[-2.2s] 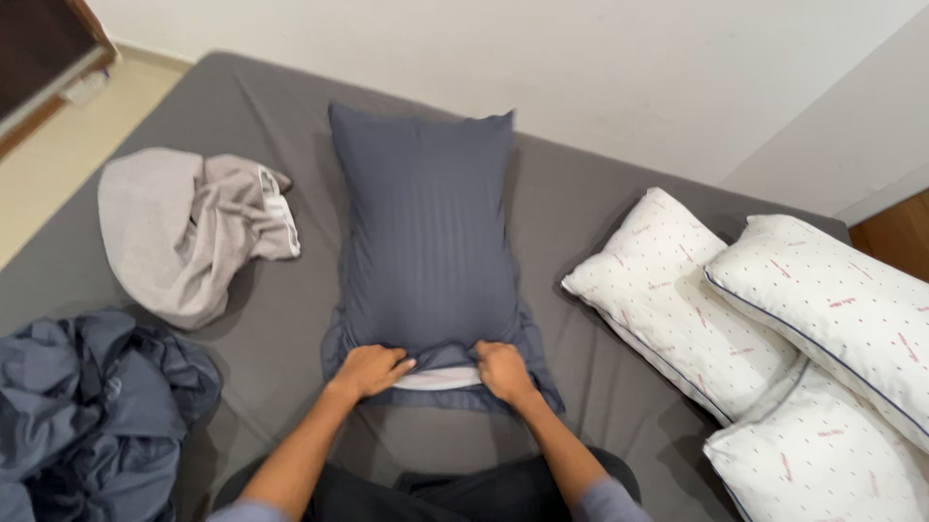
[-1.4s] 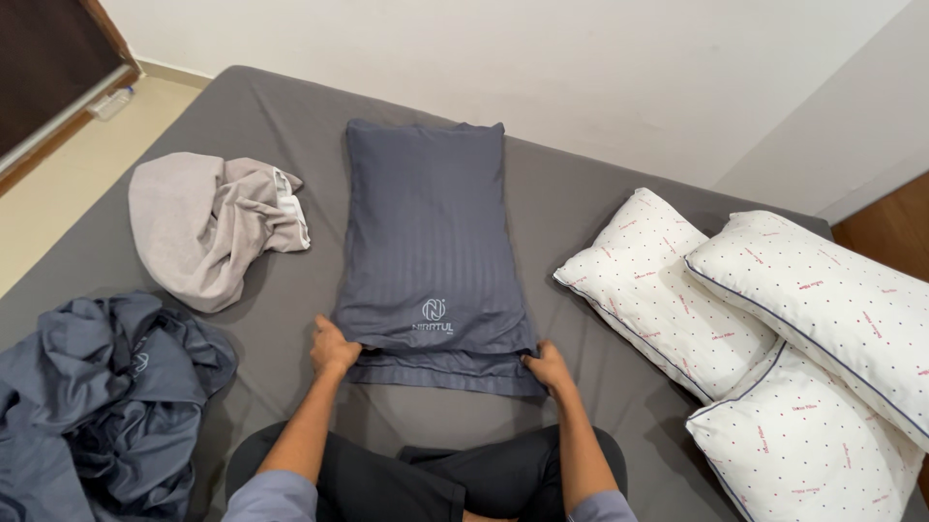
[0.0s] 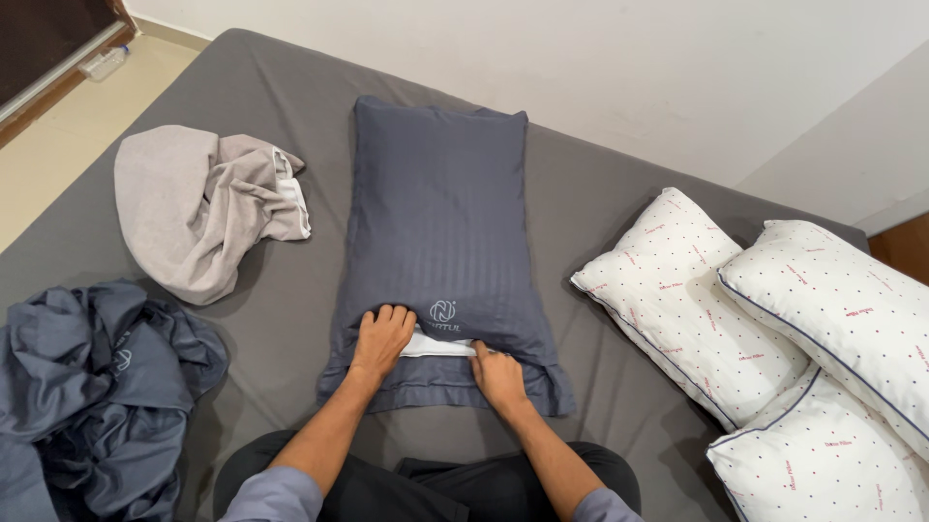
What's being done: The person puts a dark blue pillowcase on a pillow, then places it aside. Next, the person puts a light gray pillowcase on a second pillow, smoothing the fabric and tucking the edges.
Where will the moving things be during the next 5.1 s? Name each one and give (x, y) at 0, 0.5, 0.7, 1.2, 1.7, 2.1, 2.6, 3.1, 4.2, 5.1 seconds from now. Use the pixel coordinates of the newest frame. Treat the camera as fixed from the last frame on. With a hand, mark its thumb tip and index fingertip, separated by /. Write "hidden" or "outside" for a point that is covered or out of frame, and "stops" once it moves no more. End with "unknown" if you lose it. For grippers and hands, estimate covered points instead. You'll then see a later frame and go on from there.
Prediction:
pillow in dark blue pillowcase: (441, 246) (435, 246) (439, 246) (440, 246) (433, 239) (442, 239) (437, 245) (438, 257) (437, 252) (438, 227)
left hand: (400, 329)/(404, 323) (398, 324)/(405, 307) (393, 324)/(401, 318) (397, 322)/(400, 323) (422, 344)/(406, 333) (406, 354)/(408, 348) (389, 381)/(401, 373) (417, 387)/(420, 355) (425, 380)/(424, 351) (319, 299)/(333, 290)
right hand: (470, 355)/(475, 345) (450, 375)/(449, 346) (463, 374)/(457, 354) (468, 341)/(465, 322) (484, 332)/(481, 323) (469, 346)/(472, 349) (459, 365)/(466, 360) (503, 420)/(504, 385) (497, 376)/(493, 367) (552, 283)/(561, 284)

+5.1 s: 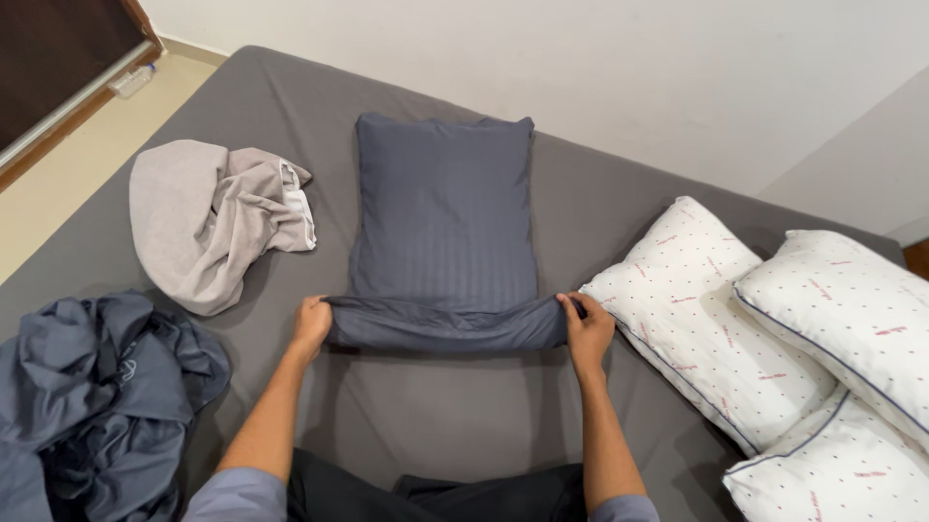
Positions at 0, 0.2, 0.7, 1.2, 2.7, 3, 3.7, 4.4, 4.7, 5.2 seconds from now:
left hand: (325, 309)/(340, 300) (338, 299)/(337, 291) (333, 308)/(325, 288) (395, 323)/(386, 320) (327, 300)/(321, 315) (340, 350)/(333, 339) (418, 316)/(413, 309) (386, 301)/(364, 308) (317, 269)/(302, 269) (444, 322)/(405, 257)
right hand: (562, 294)/(571, 294) (550, 282)/(561, 285) (571, 301)/(568, 306) (568, 320)/(563, 335) (485, 318)/(503, 283) (486, 318)/(504, 282) (533, 325)/(545, 315) (475, 322)/(492, 287) (477, 311)/(506, 274) (479, 311)/(525, 264)

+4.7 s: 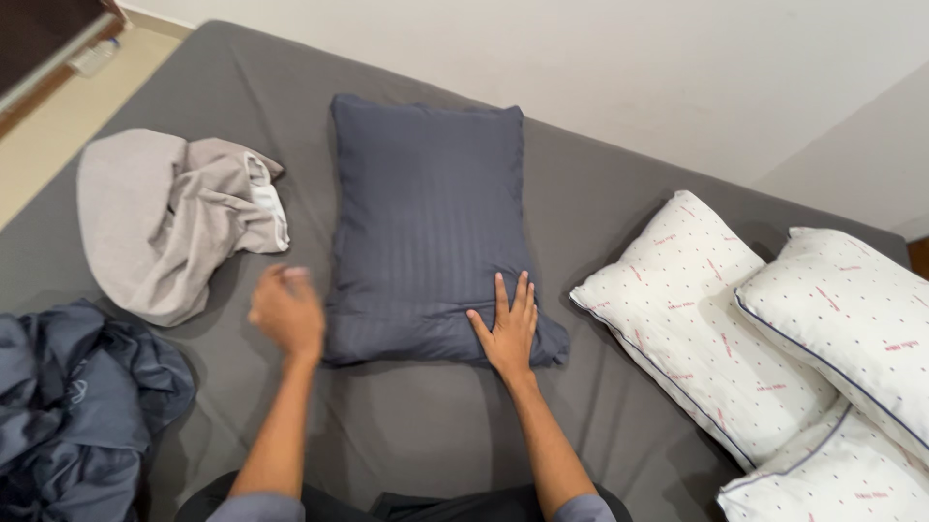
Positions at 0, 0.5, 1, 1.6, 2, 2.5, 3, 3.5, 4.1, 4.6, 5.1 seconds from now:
pillow in dark blue pillowcase: (430, 232) (436, 224) (435, 239) (415, 446) (420, 441) (434, 408) (427, 375) (423, 360) (421, 364) (422, 360) (423, 377)
left hand: (297, 269)/(281, 268) (433, 324)/(393, 255) (412, 322)/(349, 248) outside/(304, 453) outside/(293, 462) (461, 323)/(439, 276) (441, 313)/(419, 277) (436, 315)/(414, 282) stops
right hand: (467, 313)/(499, 275) (469, 313)/(518, 265) (473, 323)/(535, 278) (513, 520)/(575, 443) (378, 417)/(420, 351) (423, 395)/(450, 349) (449, 310)/(460, 281) (444, 312)/(455, 283) stops

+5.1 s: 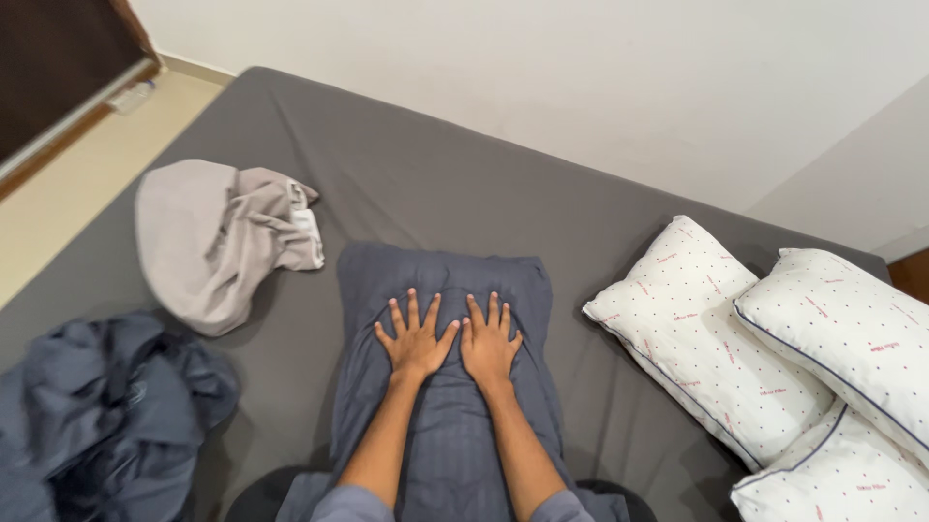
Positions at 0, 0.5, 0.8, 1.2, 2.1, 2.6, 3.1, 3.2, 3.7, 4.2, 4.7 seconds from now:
pillow in dark blue pillowcase: (446, 384) (445, 418) (457, 432) (451, 420) (453, 421) (461, 408) (451, 405) (450, 403) (450, 400) (457, 400) (450, 378)
left hand: (456, 325)/(433, 295) (470, 458)/(463, 403) (477, 466)/(466, 413) (471, 454)/(460, 404) (475, 459)/(464, 408) (487, 319)/(463, 277) (471, 331)/(445, 290) (469, 331)/(443, 293) (469, 330)/(444, 291) (472, 306)/(448, 267) (466, 314)/(444, 277)
right hand: (465, 322)/(471, 298) outside outside outside outside outside outside outside outside (478, 317)/(497, 286) (468, 317)/(485, 293)

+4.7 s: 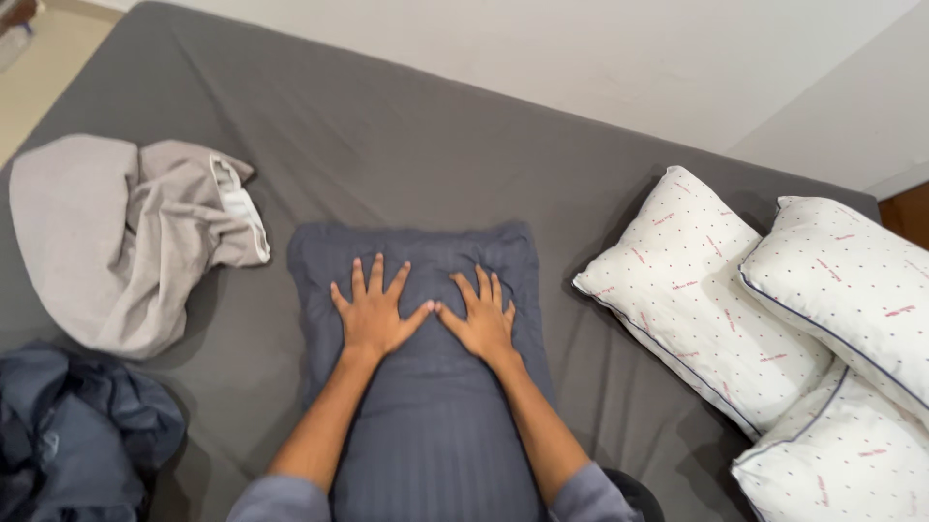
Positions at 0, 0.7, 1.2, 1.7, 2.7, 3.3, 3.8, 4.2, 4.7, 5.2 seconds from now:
pillow in dark blue pillowcase: (424, 374) (426, 432) (429, 494) (428, 468) (271, 191) (393, 282) (389, 286) (378, 289) (393, 285) (389, 289)
left hand: (434, 302)/(404, 261) outside/(382, 465) outside outside (220, 278)/(219, 269) (247, 328)/(246, 318) (362, 339)/(325, 278) (379, 356)/(336, 289) (375, 379)/(337, 290) (374, 323)/(309, 265)
right hand: (436, 305)/(453, 273) (519, 483)/(525, 420) outside (573, 509)/(568, 502) (524, 297)/(507, 279) (544, 330)/(572, 289) (361, 299)/(362, 251) (361, 255)/(377, 209) (490, 207)/(521, 180) (461, 263)/(484, 215)

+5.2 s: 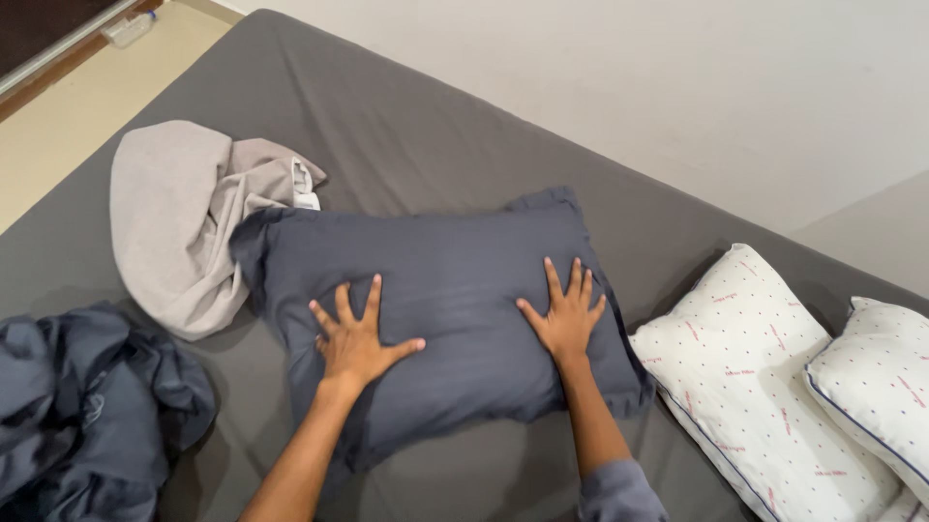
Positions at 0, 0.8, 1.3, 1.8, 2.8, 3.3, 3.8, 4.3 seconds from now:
pillow in dark blue pillowcase: (443, 316) (455, 313) (470, 310) (515, 322) (522, 342) (538, 315) (511, 319) (521, 328)
left hand: (424, 349)/(374, 278) (359, 277)/(350, 267) (386, 345)/(385, 331) (379, 376)/(354, 340) (394, 418)/(406, 335) (412, 358)/(416, 363) (379, 431)/(381, 403) (516, 357)/(501, 298)
right hand: (516, 305)/(549, 262) (427, 436)/(397, 426) (540, 332)/(571, 317) (571, 446)/(599, 434) (526, 482)/(550, 423) (580, 418)/(578, 403) (541, 480)/(539, 438) (513, 348)/(549, 311)

